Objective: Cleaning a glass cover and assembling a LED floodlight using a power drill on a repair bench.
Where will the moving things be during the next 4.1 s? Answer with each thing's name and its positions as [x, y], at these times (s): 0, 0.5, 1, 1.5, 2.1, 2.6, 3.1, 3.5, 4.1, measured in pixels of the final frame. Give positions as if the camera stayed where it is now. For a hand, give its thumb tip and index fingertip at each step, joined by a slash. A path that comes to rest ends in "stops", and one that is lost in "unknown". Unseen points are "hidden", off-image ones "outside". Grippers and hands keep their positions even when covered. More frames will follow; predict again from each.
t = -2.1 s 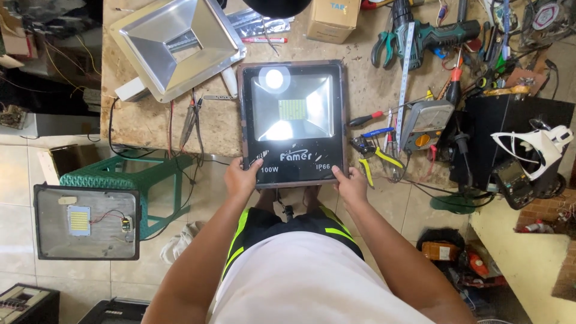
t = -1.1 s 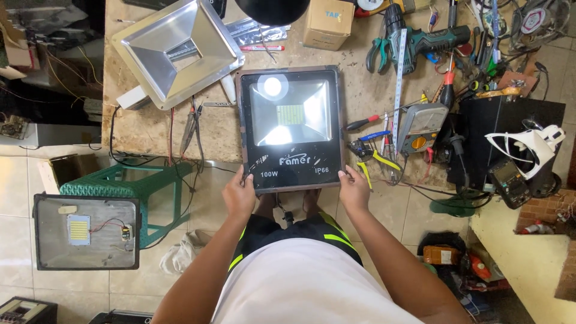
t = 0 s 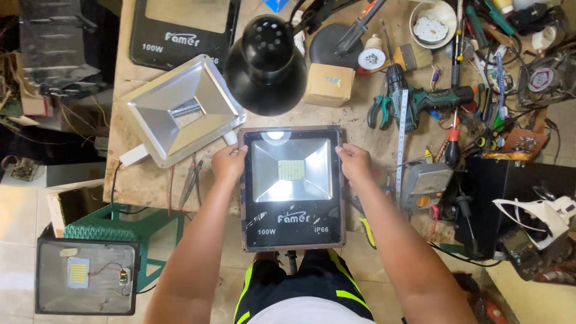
black Famer LED floodlight: [292, 188] [291, 188] [296, 181] [293, 177] [290, 181] [287, 190] stops
green cordless drill: [409, 98] [409, 98] [409, 98] [409, 98] [409, 98] [407, 104] [408, 98] [441, 81] [433, 217]
left hand: [245, 148]/[239, 148] [245, 150]/[238, 153] [243, 240]/[238, 238] [245, 240]/[246, 239] [241, 236]/[244, 236] [232, 238]/[231, 237] [249, 242]/[232, 238] [338, 186]/[332, 179] [389, 108]/[385, 92]
right hand: [335, 145]/[345, 144] [338, 153]/[346, 150] [345, 240]/[350, 235] [342, 237]/[342, 235] [343, 234]/[347, 229] [441, 120]/[430, 97] [431, 106]/[417, 81] [470, 89]/[456, 63] [452, 223]/[444, 193]

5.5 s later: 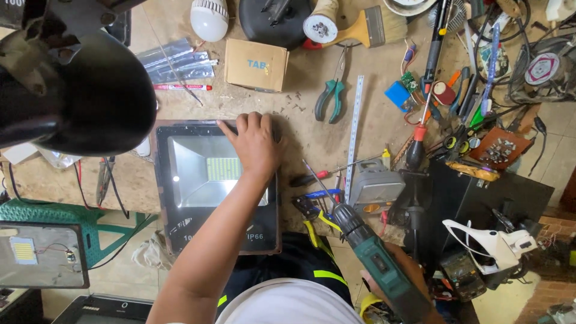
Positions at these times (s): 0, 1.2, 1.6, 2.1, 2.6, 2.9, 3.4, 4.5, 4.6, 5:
green cordless drill: [383, 267] [394, 226] [396, 224] [410, 226] [395, 221] [398, 223] [378, 224] [387, 280] [383, 281] outside
left hand: [281, 138]/[266, 125] [319, 142]/[292, 118] [323, 145]/[299, 119] [323, 145]/[321, 124] [316, 129]/[337, 131] [372, 187]/[395, 177] [312, 158]/[321, 145] [285, 159]/[287, 148] [273, 169]/[282, 165] [204, 219]/[214, 218]
right hand: [365, 275]/[373, 247] [374, 246]/[371, 232] [373, 241]/[376, 227] [380, 249]/[385, 231] [375, 234]/[361, 238] [384, 234]/[359, 236] [356, 235]/[361, 225] [368, 273]/[360, 265] [377, 266]/[361, 268] outside/[306, 320]

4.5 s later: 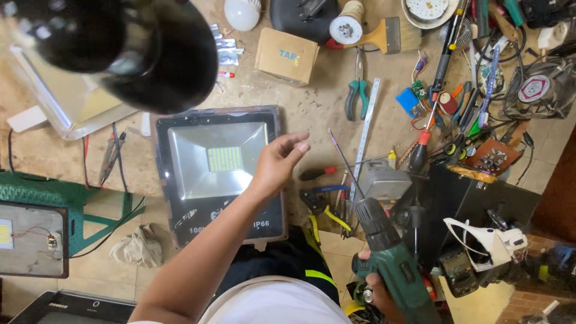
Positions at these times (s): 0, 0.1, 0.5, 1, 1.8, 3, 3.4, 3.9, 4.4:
green cordless drill: [396, 268] [390, 271] [337, 318] [307, 321] outside outside outside outside outside
left hand: [306, 147]/[307, 138] [295, 155]/[302, 154] [223, 200]/[232, 200] [158, 230]/[171, 226] [149, 250]/[171, 245] [192, 252]/[187, 247] [192, 252]/[188, 246] [194, 251]/[190, 245] [199, 248]/[192, 244]
right hand: [372, 266]/[365, 258] [378, 262]/[363, 262] outside/[311, 310] outside/[288, 305] outside outside outside outside outside

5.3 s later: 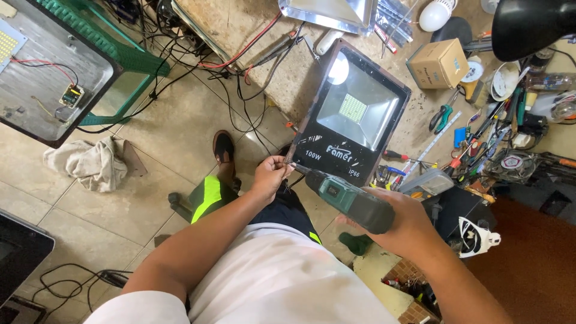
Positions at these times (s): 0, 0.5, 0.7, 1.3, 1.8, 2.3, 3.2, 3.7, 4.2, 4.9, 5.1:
green cordless drill: [353, 202] [430, 216] [473, 207] [480, 157] [497, 176] [491, 258] [462, 303] [445, 267] [450, 252] [442, 242] [444, 240]
left hand: [293, 166]/[286, 160] [289, 158]/[282, 158] [286, 157]/[279, 156] [299, 163]/[284, 158] [372, 155]/[362, 149] [424, 168]/[415, 159] [376, 192]/[368, 194] [355, 189]/[334, 187] [352, 186]/[342, 187] stops
right hand: [347, 224]/[349, 200] [414, 225]/[416, 224] [448, 202]/[451, 208] [468, 154]/[453, 166] [481, 175]/[470, 185] [481, 260]/[463, 272] [449, 303]/[433, 315] [432, 267]/[425, 278] [437, 256]/[436, 259] [433, 253]/[435, 247] [436, 251]/[436, 245]

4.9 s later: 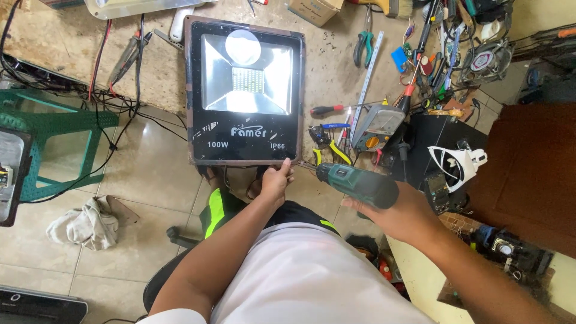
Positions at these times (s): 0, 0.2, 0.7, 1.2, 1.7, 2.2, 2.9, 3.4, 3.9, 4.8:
green cordless drill: [360, 184] [358, 181] [357, 180] [356, 178] [361, 188] [415, 90] [413, 75] [445, 128] [441, 149] [322, 88]
left hand: [288, 159]/[285, 164] [289, 159]/[285, 165] [289, 158]/[287, 165] [289, 157]/[287, 164] [293, 157]/[289, 163] [301, 167]/[297, 172] [296, 161]/[297, 163] [333, 85]/[339, 91] [338, 85]/[340, 87] [220, 41]/[227, 41]
right hand: [346, 201]/[361, 192] [344, 198]/[358, 190] [344, 197]/[354, 187] [345, 193]/[354, 184] [352, 203]/[362, 188] [395, 98]/[392, 111] [396, 81]/[393, 95] [429, 131]/[418, 148] [428, 154]/[412, 174] [300, 101]/[300, 117]

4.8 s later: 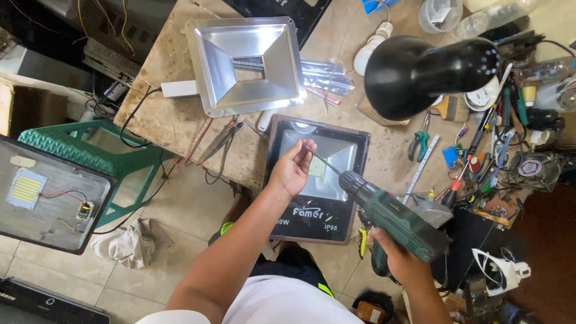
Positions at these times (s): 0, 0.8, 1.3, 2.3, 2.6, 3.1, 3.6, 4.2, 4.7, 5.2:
green cordless drill: [396, 221] [322, 106] [318, 103] [319, 90] [317, 94] [320, 93] [316, 94] [305, 106] [352, 169] [468, 220]
left hand: [300, 142]/[305, 142] [279, 138]/[275, 141] [276, 154]/[269, 155] [279, 151]/[274, 143] [282, 134]/[278, 135] [279, 132]/[276, 134] [280, 132]/[277, 134] [276, 165]/[270, 162] [273, 159]/[266, 152] [273, 153]/[271, 142]
right hand: [376, 230]/[370, 237] [293, 119]/[311, 148] [287, 113]/[305, 138] [296, 108]/[317, 131] [295, 123]/[314, 138] [299, 119]/[315, 134] [293, 113]/[315, 136] [290, 123]/[323, 133] [332, 192]/[359, 198] [446, 224]/[439, 236]

